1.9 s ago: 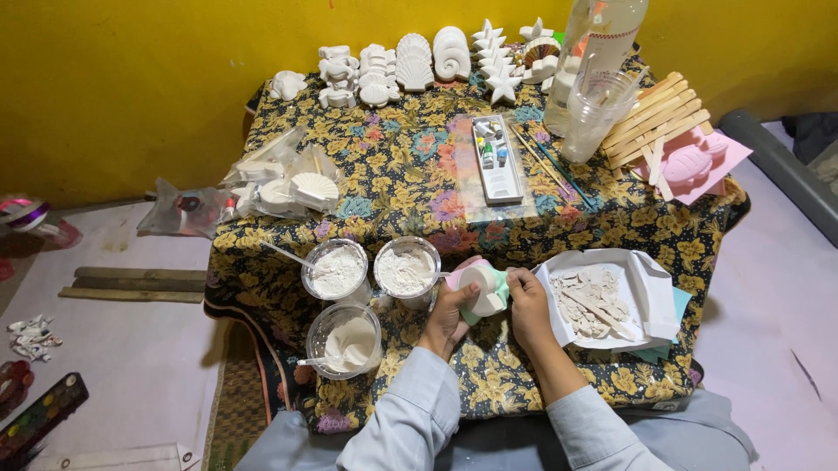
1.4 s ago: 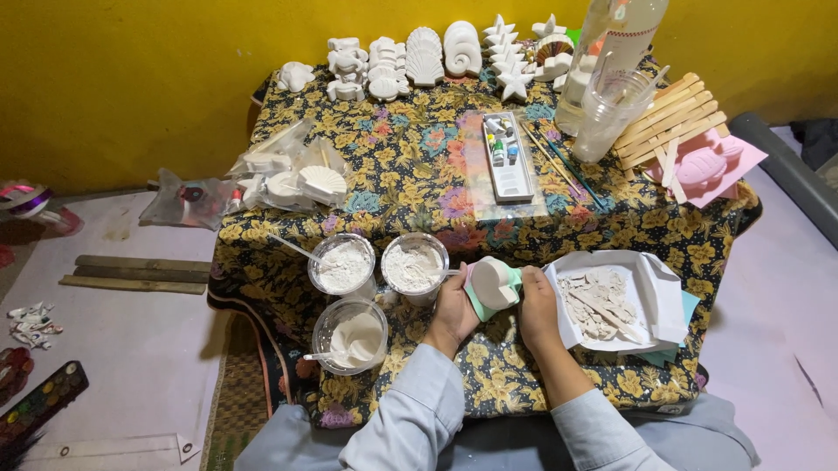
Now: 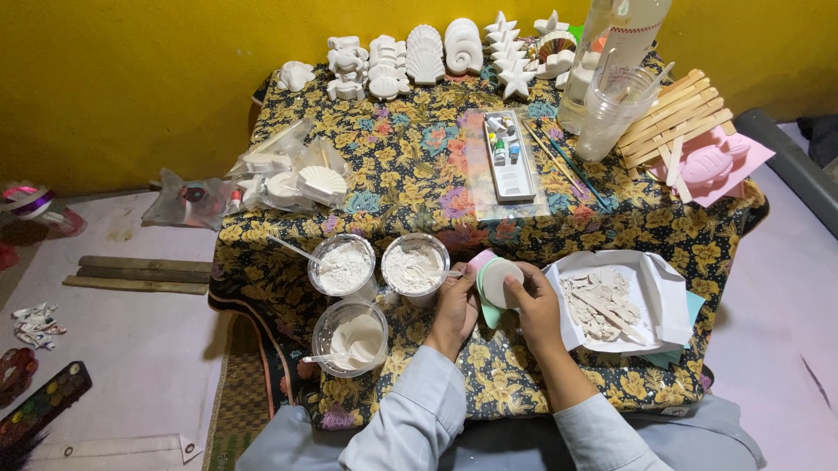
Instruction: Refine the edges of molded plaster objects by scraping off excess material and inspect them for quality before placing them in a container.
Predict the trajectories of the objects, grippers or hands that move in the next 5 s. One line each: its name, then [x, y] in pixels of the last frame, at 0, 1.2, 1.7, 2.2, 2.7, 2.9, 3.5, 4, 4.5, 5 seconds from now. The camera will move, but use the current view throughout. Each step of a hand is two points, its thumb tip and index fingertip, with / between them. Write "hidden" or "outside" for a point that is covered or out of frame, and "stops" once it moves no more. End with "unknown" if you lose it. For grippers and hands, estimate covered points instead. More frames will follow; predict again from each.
white plaster spiral shell: [501, 283] [522, 273] [521, 273] [527, 272] [534, 273] [534, 272] [538, 272] stops
left hand: [470, 262]/[472, 272] [505, 284]/[490, 270] [502, 278]/[484, 266] [487, 272]/[475, 265] [482, 276]/[483, 262] [480, 276]/[485, 261] [488, 288]/[489, 265] [482, 291]/[478, 265] [486, 293]/[474, 271] [500, 290]/[483, 264]
right hand: [509, 273]/[511, 262] [520, 274]/[541, 247] [522, 273]/[531, 249] [544, 267]/[529, 253] [562, 264]/[527, 255] [561, 266]/[526, 257] [567, 265]/[528, 253] [572, 267]/[534, 249] [572, 268]/[534, 254] [569, 266]/[527, 255]

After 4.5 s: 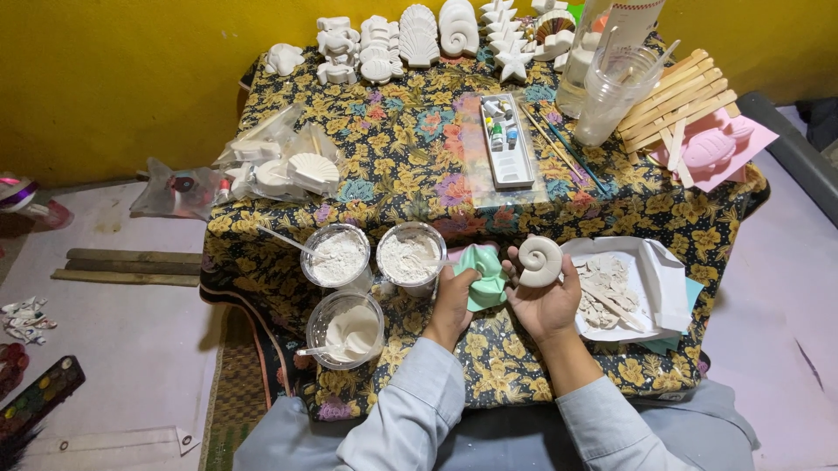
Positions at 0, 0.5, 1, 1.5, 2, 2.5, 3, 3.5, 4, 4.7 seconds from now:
white plaster spiral shell: [540, 260] [535, 262] [530, 263] [536, 263] [537, 267] [540, 266] [547, 266] [547, 280] [540, 286] [528, 287]
green and pink silicone mold: [481, 276] [480, 274] [481, 272] [484, 271] [485, 273] [494, 274] [499, 268] [493, 262] [486, 254] [488, 252]
left hand: [480, 282]/[468, 260] [494, 279]/[477, 253] [486, 279]/[470, 268] [486, 269]/[467, 260] [482, 269]/[463, 257] [505, 282]/[481, 246] [489, 275]/[483, 247] [503, 278]/[486, 258] [505, 281]/[478, 247] [491, 269]/[473, 242]
right hand: [567, 255]/[529, 242] [564, 254]/[522, 243] [558, 259]/[523, 239] [563, 262]/[529, 238] [565, 267]/[529, 239] [564, 269]/[534, 240] [563, 272]/[542, 240] [554, 299]/[560, 254] [549, 304]/[549, 260] [556, 286]/[517, 266]

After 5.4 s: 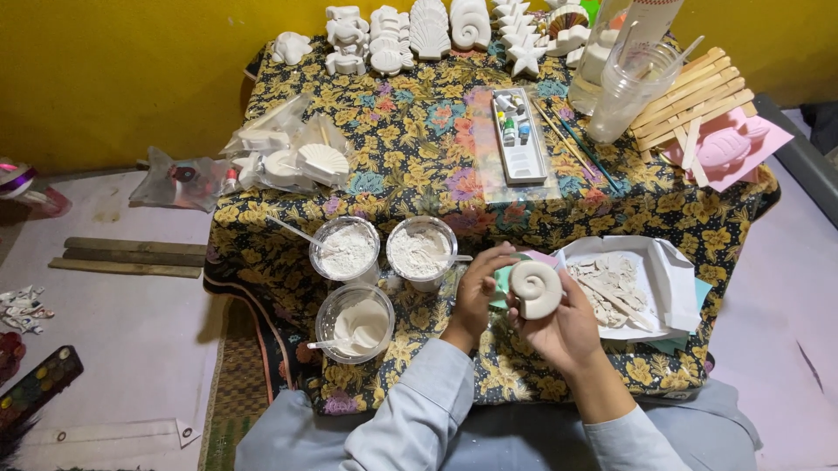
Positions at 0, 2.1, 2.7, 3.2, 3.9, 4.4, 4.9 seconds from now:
white plaster spiral shell: [536, 289] [476, 279] [479, 281] [480, 279] [489, 287] [468, 300] [475, 301]
green and pink silicone mold: [511, 280] hidden [727, 136] stops
white paper tray of plaster scraps: [623, 288] [623, 288] [623, 288] [623, 288] [563, 303] [524, 316] [523, 321]
left hand: [491, 280]/[521, 260] [457, 267]/[484, 260] [459, 266]/[485, 260] [460, 264]/[488, 259] [463, 271]/[487, 270] [450, 284]/[465, 286] [454, 284]/[467, 289]

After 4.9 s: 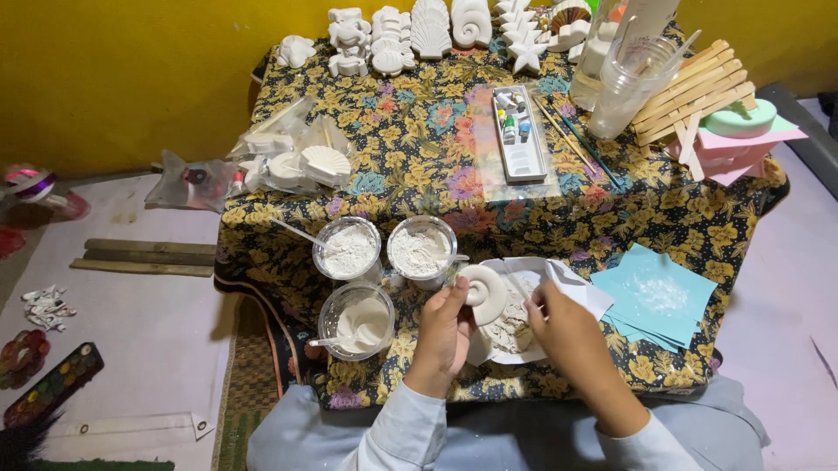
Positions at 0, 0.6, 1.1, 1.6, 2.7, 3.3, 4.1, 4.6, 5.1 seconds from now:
white plaster spiral shell: [483, 293] [520, 280] [522, 277] [508, 277] [502, 280] [501, 280] [504, 282] stops
small wooden scraping stick: [538, 304] [581, 273] [575, 291] [539, 283] [518, 300] [514, 303] [526, 296] [533, 287] [525, 302]
left hand: [463, 276]/[476, 281] [505, 266]/[522, 268] [520, 276]/[530, 264] [505, 262]/[524, 252] [501, 262]/[521, 259] [498, 261]/[518, 258] [502, 269]/[507, 262] [505, 272]/[514, 260] [506, 277]/[520, 263]
right hand: [527, 308]/[532, 303] [564, 282]/[562, 262] [546, 296]/[543, 273] [554, 295]/[547, 277] [534, 313]/[534, 291] [529, 312]/[527, 293] [539, 307]/[538, 288] [546, 303]/[545, 288] [542, 313]/[541, 295]

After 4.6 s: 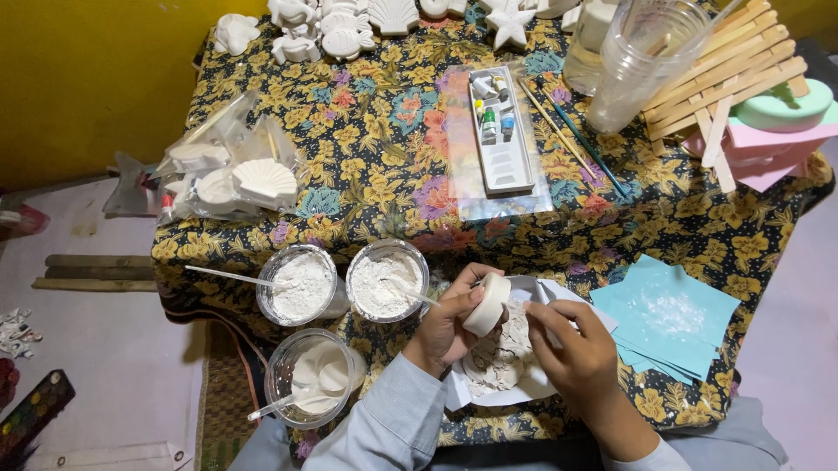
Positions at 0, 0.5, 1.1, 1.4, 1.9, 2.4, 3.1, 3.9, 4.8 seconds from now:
white plaster spiral shell: [487, 305] [487, 308] [495, 312] [494, 314] [490, 319] [489, 326] [487, 334] [508, 333] [494, 288]
small wooden scraping stick: [516, 307] [507, 325] [515, 333] [515, 335] [525, 318] [520, 328] [520, 323] [544, 349] [538, 319]
left hand: [483, 292]/[495, 274] [483, 301]/[501, 279] [490, 311]/[510, 286] [491, 314]/[512, 286] [494, 301]/[507, 293] [492, 304]/[506, 295] [490, 315]/[500, 307] [506, 321]/[509, 285] [482, 277]/[502, 252]
right hand: [531, 325]/[529, 310] [527, 337]/[525, 319] [536, 345]/[533, 327] [539, 345]/[535, 330] [539, 336]/[536, 320] [531, 346]/[530, 328] [533, 342]/[531, 325] [503, 348]/[508, 326] [550, 332]/[539, 307]

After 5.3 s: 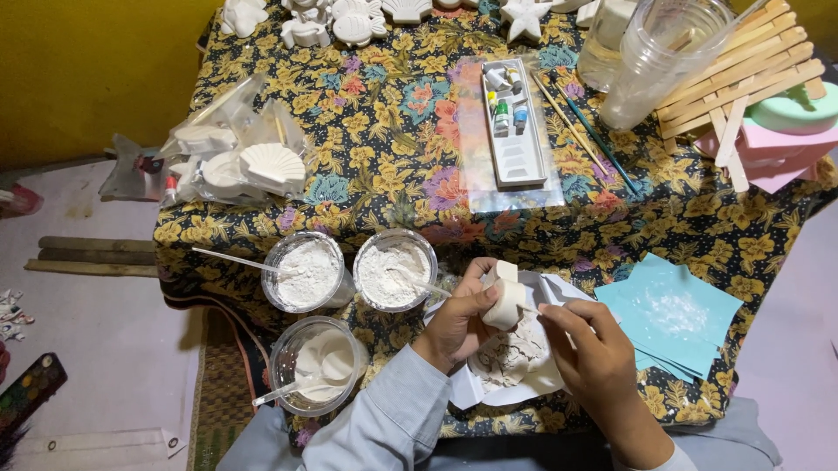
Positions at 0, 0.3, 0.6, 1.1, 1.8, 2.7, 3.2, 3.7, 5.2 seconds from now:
small wooden scraping stick: [530, 309] [527, 310] [524, 313] [510, 329] [514, 328] [522, 312] [522, 312] [533, 301] [523, 311]
left hand: [499, 288]/[498, 267] [496, 289]/[496, 267] [495, 288]/[494, 265] [490, 283]/[491, 263] [491, 291]/[501, 259] [491, 302]/[516, 269] stops
right hand: [543, 324]/[544, 305] [539, 331]/[541, 310] [536, 332]/[536, 314] [525, 336]/[525, 322] [530, 337]/[533, 323] [536, 329]/[536, 310] [535, 329]/[537, 310] [542, 322]/[548, 305] [534, 330]/[536, 314]

